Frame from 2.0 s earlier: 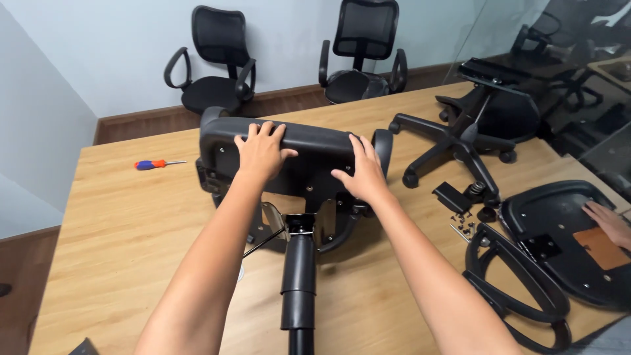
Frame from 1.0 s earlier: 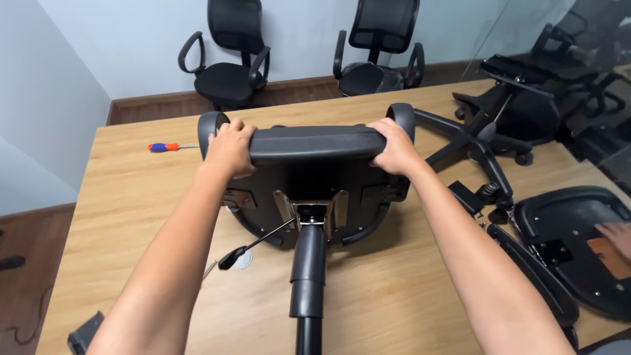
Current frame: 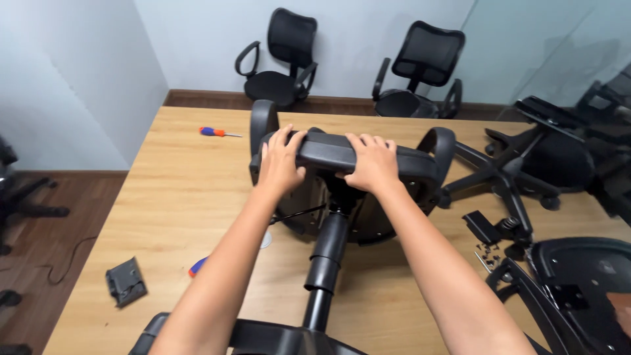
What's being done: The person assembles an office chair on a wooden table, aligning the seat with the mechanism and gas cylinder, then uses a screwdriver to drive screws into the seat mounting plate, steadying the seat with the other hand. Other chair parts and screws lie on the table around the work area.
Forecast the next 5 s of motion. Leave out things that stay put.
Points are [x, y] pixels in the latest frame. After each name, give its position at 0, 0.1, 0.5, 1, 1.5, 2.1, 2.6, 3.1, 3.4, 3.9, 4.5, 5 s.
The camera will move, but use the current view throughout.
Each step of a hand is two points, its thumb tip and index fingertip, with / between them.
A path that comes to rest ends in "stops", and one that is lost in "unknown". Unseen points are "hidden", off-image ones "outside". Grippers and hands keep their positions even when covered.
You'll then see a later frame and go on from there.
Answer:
black chair seat with armrests: [345, 179] [348, 180] [354, 179] [357, 183] [355, 191] [364, 189] [350, 202] [336, 203] [324, 197] [313, 178] [311, 173] [319, 166]
chair base with gas cylinder and mechanism: [324, 264] [324, 264] [330, 274] [326, 284] [323, 294] [323, 299] [328, 311] [320, 312] [315, 300] [310, 272] [308, 269] [306, 253]
left hand: [301, 171]/[306, 135] [303, 179]/[288, 145] [310, 221]/[300, 221] [302, 225]/[298, 230] [298, 232]/[296, 238] [264, 208]/[261, 205] [316, 248]/[300, 227] [305, 243]/[290, 252] [295, 236]/[281, 244] [286, 214]/[273, 224] [284, 213]/[272, 221] [255, 203]/[251, 200]
right hand: [343, 178]/[350, 134] [343, 179]/[350, 137] [361, 181]/[355, 143] [363, 183]/[357, 146] [356, 190]/[350, 153] [353, 191]/[351, 152] [339, 201]/[334, 164] [339, 209]/[335, 169] [332, 200]/[325, 162] [320, 170]/[310, 136] [315, 164]/[308, 132] [311, 164]/[300, 129]

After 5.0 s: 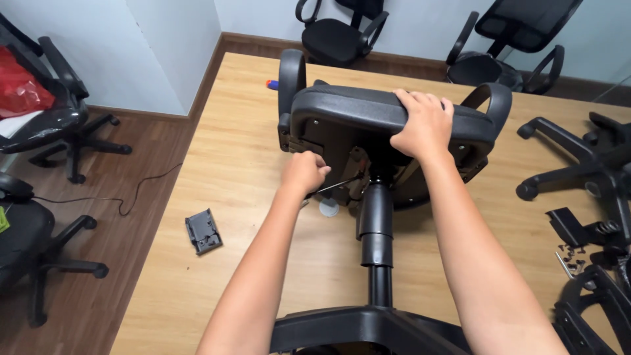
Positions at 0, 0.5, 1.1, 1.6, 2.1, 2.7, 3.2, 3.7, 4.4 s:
black chair seat with armrests: [386, 138] [383, 137] [379, 131] [380, 130] [377, 122] stops
orange and blue screwdriver: [273, 214] [273, 214] [273, 214] [273, 214] [273, 214] [273, 214] [273, 214] [272, 201] [280, 205]
small black screw tray: [203, 232] [203, 232] [203, 232] [203, 232] [203, 232] [203, 232] [212, 214] [212, 219] [212, 219]
small black screw: hidden hidden hidden hidden hidden hidden hidden [235, 212] [230, 192]
left hand: [328, 169]/[324, 165] [306, 173]/[303, 167] [305, 177]/[305, 172] [318, 171]/[318, 168] [235, 187]/[236, 187] [188, 238]/[185, 229] [215, 228]/[216, 225] [232, 211]/[236, 209] [226, 194]/[231, 185]
right hand: [402, 136]/[397, 94] [378, 135]/[388, 88] [386, 114]/[388, 76] [378, 116]/[391, 72] [259, 184]/[262, 177] [222, 221]/[226, 219] [236, 221]/[236, 216] [257, 220]/[263, 204] [266, 231]/[276, 224]

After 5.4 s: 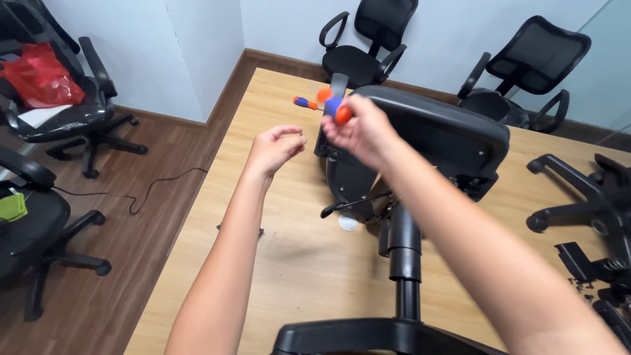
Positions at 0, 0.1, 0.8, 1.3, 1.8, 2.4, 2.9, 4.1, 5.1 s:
black chair seat with armrests: [416, 148] [416, 148] [416, 148] [416, 148] [416, 148] [416, 148] [416, 148] [402, 158] [411, 162]
orange and blue screwdriver: [338, 109] [357, 97] [388, 217] [379, 224] [378, 221] [376, 218] [376, 221] [378, 224] [373, 226]
small black screw: [302, 133] [313, 132] [371, 174] [378, 172] [381, 174] [380, 173] [381, 175] hidden hidden
left hand: [303, 138]/[302, 130] [313, 136]/[311, 129] [372, 176]/[369, 169] [377, 172]/[376, 168] [380, 174]/[381, 172] [380, 167]/[379, 175] [382, 170]/[377, 177] [400, 125]/[408, 109] [427, 148]/[432, 128]
right hand: [346, 100]/[336, 109] [366, 91]/[354, 97] [384, 211]/[381, 219] [381, 215]/[377, 204] [380, 213]/[374, 205] [377, 207]/[385, 194] [381, 193]/[395, 177] [388, 188]/[397, 175] [385, 194]/[396, 182]

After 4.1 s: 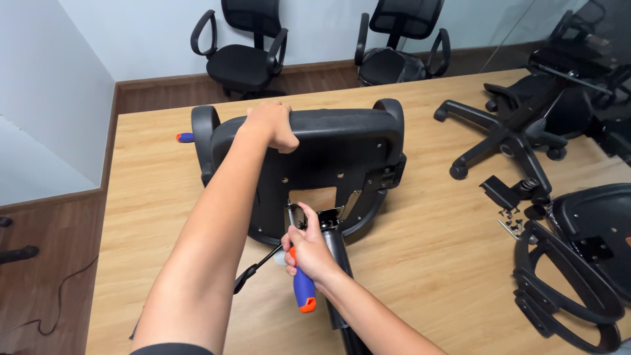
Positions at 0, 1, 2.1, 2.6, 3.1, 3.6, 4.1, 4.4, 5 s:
black chair seat with armrests: [308, 166] [320, 180] [306, 179] [305, 184] [304, 185] [301, 183] stops
orange and blue screwdriver: [299, 266] [297, 269] [294, 265] [289, 266] [289, 263] [277, 261] [286, 266] stops
left hand: [279, 145]/[284, 120] [310, 173]/[307, 145] [298, 179]/[294, 148] [297, 189]/[294, 158] [294, 188]/[290, 158] [290, 187]/[286, 159] stops
right hand: [290, 229]/[298, 203] [291, 234]/[301, 210] [284, 234]/[295, 205] [276, 238]/[298, 219] [279, 228]/[271, 227] [275, 264]/[269, 231] [278, 253]/[282, 233] [275, 258]/[280, 252] [273, 257]/[277, 255]

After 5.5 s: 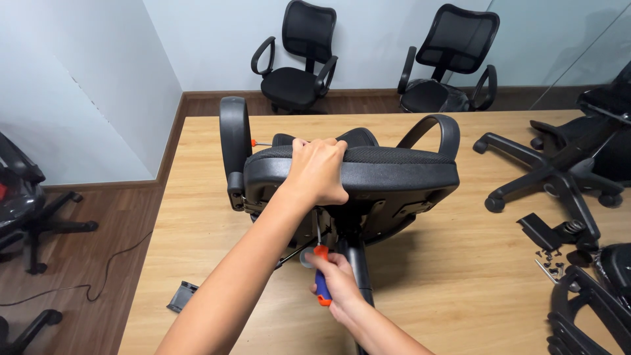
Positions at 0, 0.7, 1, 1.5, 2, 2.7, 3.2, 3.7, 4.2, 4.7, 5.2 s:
black chair seat with armrests: [345, 185] [344, 186] [345, 186] [345, 184] [343, 185] [350, 180] [344, 171] stops
orange and blue screwdriver: [321, 261] [321, 262] [320, 259] [320, 259] [321, 260] [293, 259] [240, 287] [221, 282] [235, 278] [284, 273] [335, 270]
left hand: [334, 191]/[333, 167] [333, 189]/[332, 165] [333, 189]/[333, 165] [332, 188]/[332, 161] [329, 191]/[331, 151] [256, 204]/[250, 168] [186, 277]/[185, 272] [202, 292]/[203, 286] [210, 292]/[208, 289] [215, 293]/[213, 289] [262, 249]/[271, 240]
right hand: [314, 253]/[315, 257] [313, 256]/[314, 261] [315, 250]/[311, 256] [326, 243]/[310, 254] [323, 241]/[309, 254] [290, 254]/[285, 265] [235, 297]/[243, 290] [216, 292]/[228, 287] [231, 289]/[240, 281] [280, 284]/[286, 278] [329, 279]/[322, 259]

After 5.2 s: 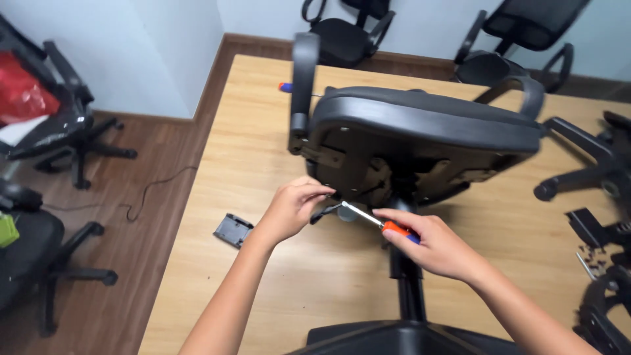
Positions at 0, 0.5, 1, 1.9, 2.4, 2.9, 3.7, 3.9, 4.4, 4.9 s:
black chair seat with armrests: [414, 138] [414, 138] [414, 138] [423, 148] [410, 146] [413, 144] [408, 147] stops
orange and blue screwdriver: [390, 228] [474, 252] [465, 216] [457, 204] [440, 198] [443, 193] [442, 196] [440, 197] [432, 223] [433, 226]
small black screw: [333, 194] [438, 205] [452, 204] hidden hidden hidden hidden hidden hidden hidden
left hand: [318, 196]/[328, 190] [431, 207]/[444, 199] [449, 201]/[448, 203] [478, 162]/[508, 118] [458, 164]/[464, 127] [452, 156]/[463, 110] [449, 162]/[462, 115] stops
right hand: [385, 235]/[377, 216] [473, 252]/[461, 230] [453, 210]/[455, 202] [445, 193]/[449, 193] [430, 188]/[432, 184] [430, 183]/[433, 180] [428, 183]/[430, 187] [427, 183]/[426, 186] [426, 221]/[434, 215] [431, 225]/[427, 214]

